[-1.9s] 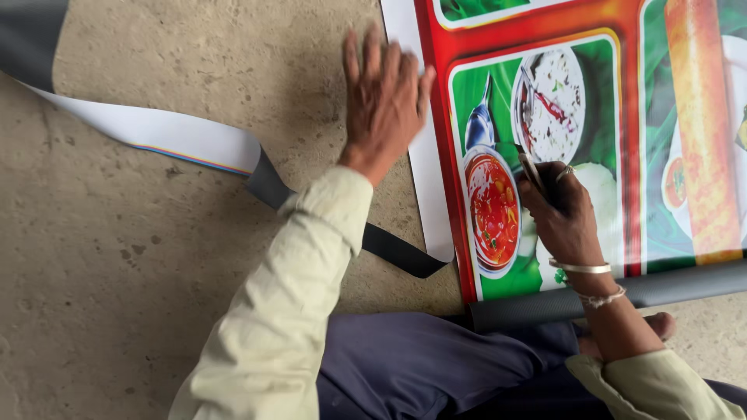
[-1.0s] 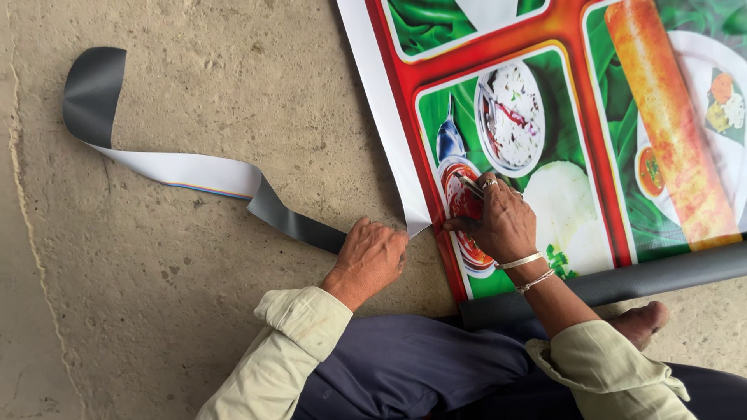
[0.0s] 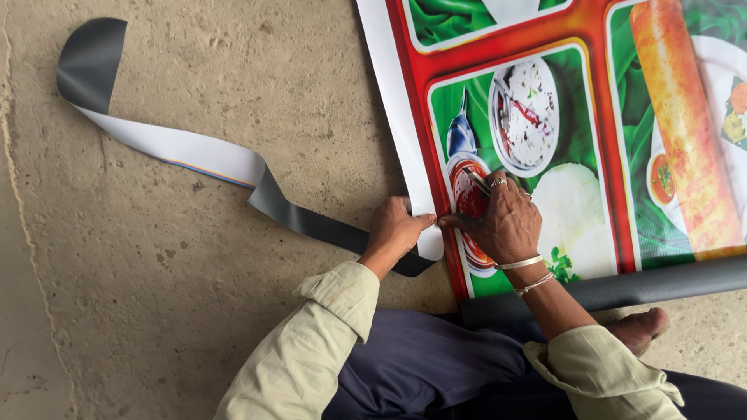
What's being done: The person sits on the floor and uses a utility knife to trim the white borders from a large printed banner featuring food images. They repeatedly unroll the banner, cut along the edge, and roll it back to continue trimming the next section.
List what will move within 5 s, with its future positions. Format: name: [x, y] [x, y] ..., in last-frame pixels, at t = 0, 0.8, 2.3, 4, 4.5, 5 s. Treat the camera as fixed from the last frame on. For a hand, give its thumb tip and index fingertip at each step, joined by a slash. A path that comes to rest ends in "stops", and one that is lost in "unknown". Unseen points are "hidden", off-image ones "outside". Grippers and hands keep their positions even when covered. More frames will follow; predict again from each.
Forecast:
printed food banner: [578, 146] [578, 146] [578, 146] [584, 121] [606, 100] [572, 110]
utility knife: [479, 182] [477, 181] [457, 128] outside outside outside
white and grey border strip with colored line: [266, 196] [266, 193] [261, 186] [304, 245] stops
left hand: [434, 218]/[429, 219] [429, 215]/[420, 217] [401, 120]/[388, 142] [476, 238]/[462, 218] [469, 291]/[478, 279] [501, 309]/[519, 262]
right hand: [442, 224]/[489, 187] [443, 220]/[492, 181] [435, 145]/[467, 124] [700, 175]/[722, 175] outside [743, 213]/outside

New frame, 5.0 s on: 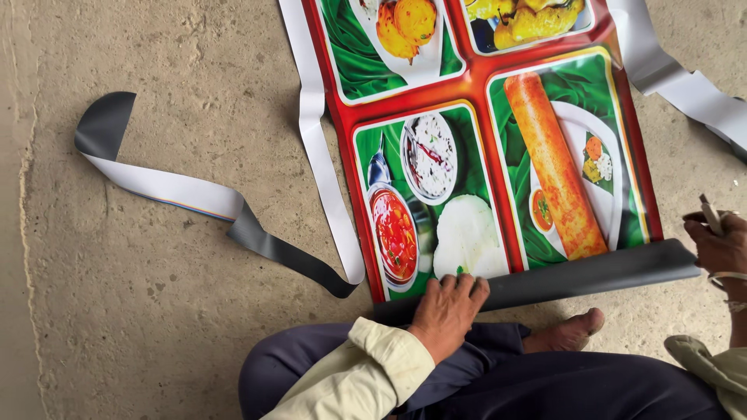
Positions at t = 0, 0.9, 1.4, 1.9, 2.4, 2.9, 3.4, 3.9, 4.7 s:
printed food banner: [490, 146] [483, 120] [439, 134] [430, 121] [432, 100] [411, 126] [404, 111] [429, 129] [448, 131]
utility knife: [711, 216] [557, 238] [515, 264] [548, 227] [589, 182] [581, 217] [611, 181] [624, 224] [587, 130]
wide white and grey border strip: [683, 91] [683, 91] [683, 91] [683, 91] [683, 91] [683, 91] [664, 170] [693, 210] [710, 202]
left hand: [462, 325]/[472, 279] [447, 279]/[464, 253] [416, 308]/[424, 260] [433, 268]/[429, 220] [415, 228]/[399, 170] [358, 255]/[365, 232] [411, 232]/[405, 184] [432, 275]/[442, 251] [550, 122]/[569, 84]
right hand: [661, 227]/[672, 222] [567, 247]/[556, 231] [512, 286]/[514, 248] [504, 255]/[504, 209] [563, 194]/[583, 165] [564, 238]/[583, 242] [582, 189]/[593, 185] [607, 236]/[623, 240] [585, 143]/[588, 114]

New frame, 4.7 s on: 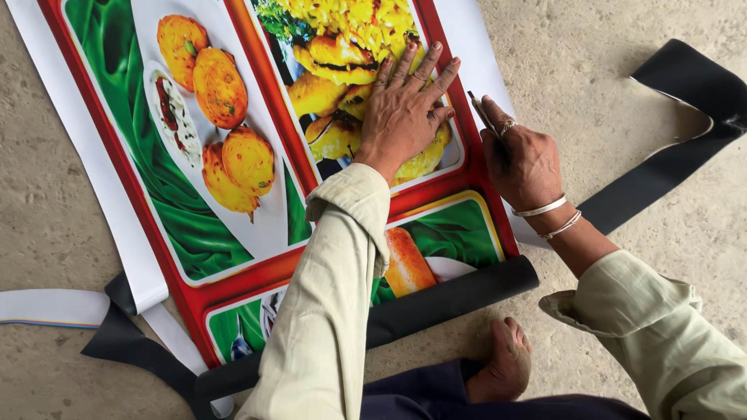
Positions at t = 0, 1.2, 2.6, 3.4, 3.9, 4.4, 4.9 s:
utility knife: [486, 120] [486, 119] [505, 169] [514, 197] [521, 216] [528, 238] [544, 259]
left hand: [451, 111]/[459, 61] [452, 99]/[465, 61] [470, 121]/[463, 54] [492, 147]/[492, 92] stops
right hand: [488, 135]/[481, 100] [485, 129]/[476, 106] [504, 182]/[495, 154] [511, 208]/[503, 182] [518, 227]/[511, 199] [526, 248]/[518, 224] [544, 269]/[538, 240]

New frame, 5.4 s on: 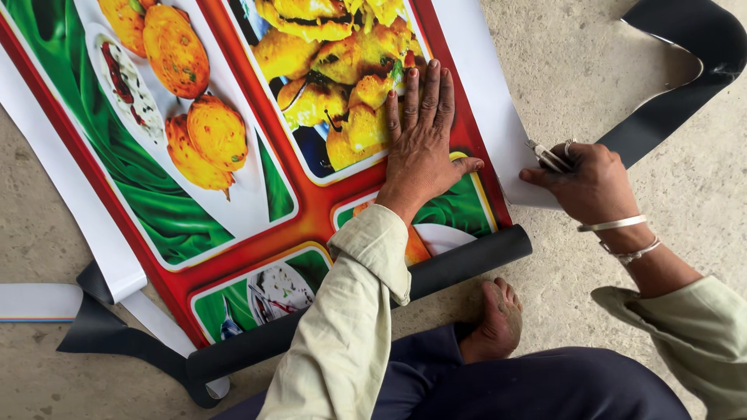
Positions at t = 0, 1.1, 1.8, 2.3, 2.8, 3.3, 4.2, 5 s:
printed food banner: [268, 169] [268, 169] [284, 139] [368, 100] [396, 97] stops
utility knife: [549, 157] hidden [483, 217] [531, 178] [523, 110] [138, 91] [151, 93] [160, 91]
wide white and grey border strip: [648, 126] hidden [464, 18] hidden hidden hidden hidden hidden
left hand: [483, 168]/[444, 75] [459, 151]/[429, 82] [308, 314]/[269, 270] [367, 261]/[366, 235] [228, 169]/[203, 154] [157, 98]/[116, 54] [155, 98]/[113, 55] [138, 95]/[114, 55]

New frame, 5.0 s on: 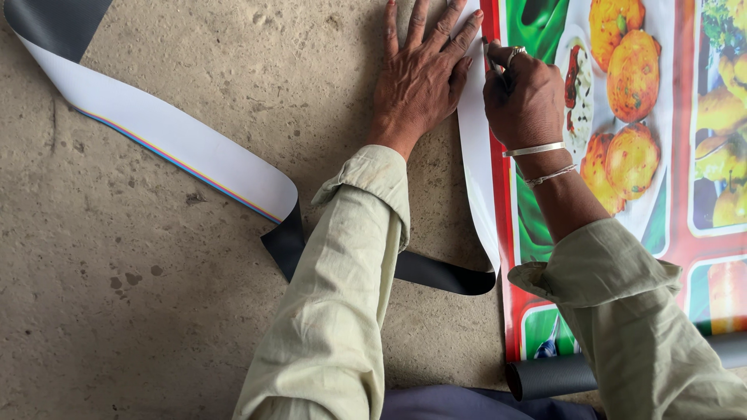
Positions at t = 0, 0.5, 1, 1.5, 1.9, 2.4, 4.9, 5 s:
utility knife: [496, 66] [497, 95] [498, 116] [500, 144] [503, 171] [507, 206] [571, 334] [616, 315]
left hand: [466, 54]/[480, 10] [474, 57]/[477, 10] [473, 60]/[477, 7] [471, 59]/[476, 10] [469, 59]/[475, 11] [469, 59]/[468, 24] [476, 60]/[462, 30] [488, 93]/[458, 82]
right hand: [495, 73]/[491, 52] [495, 98]/[493, 74] [496, 125]/[494, 101] [495, 150]/[496, 129] [496, 178]/[497, 158] [499, 209]/[501, 191] [570, 348]/[570, 326] [598, 310]/[604, 306]

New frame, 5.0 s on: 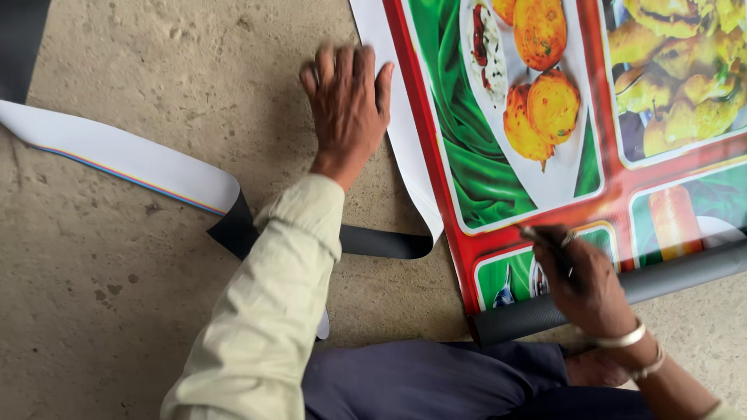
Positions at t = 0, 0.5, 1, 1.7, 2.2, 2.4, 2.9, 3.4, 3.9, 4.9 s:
printed food banner: [584, 152] [584, 152] [584, 152] [584, 152] [584, 152] [584, 152] [584, 152] [584, 152] [584, 152] [504, 122]
utility knife: [549, 247] hidden hidden [470, 62] [442, 60] [443, 60] [443, 60] [444, 60] [550, 95] hidden
white and grey border strip with colored line: [236, 230] [261, 256] [272, 249] [224, 216] [226, 215] [222, 215] [213, 213] [212, 215] [232, 214] [232, 214]
left hand: [394, 61]/[368, 55] [424, 210]/[407, 216] [293, 155]/[283, 165] [349, 61]/[333, 66] [386, 72]/[373, 78] [391, 71]/[375, 70] [382, 70]/[372, 67] [366, 68]/[358, 54] [355, 121]/[345, 100] [417, 306]/[429, 267]
right hand: [533, 246]/[538, 242] [462, 212]/[480, 150] [460, 212]/[475, 151] [467, 69]/[460, 35] [433, 70]/[439, 10] [432, 71]/[439, 10] [432, 68]/[440, 8] [431, 69]/[439, 6] [542, 103]/[542, 97] [650, 274]/[657, 264]

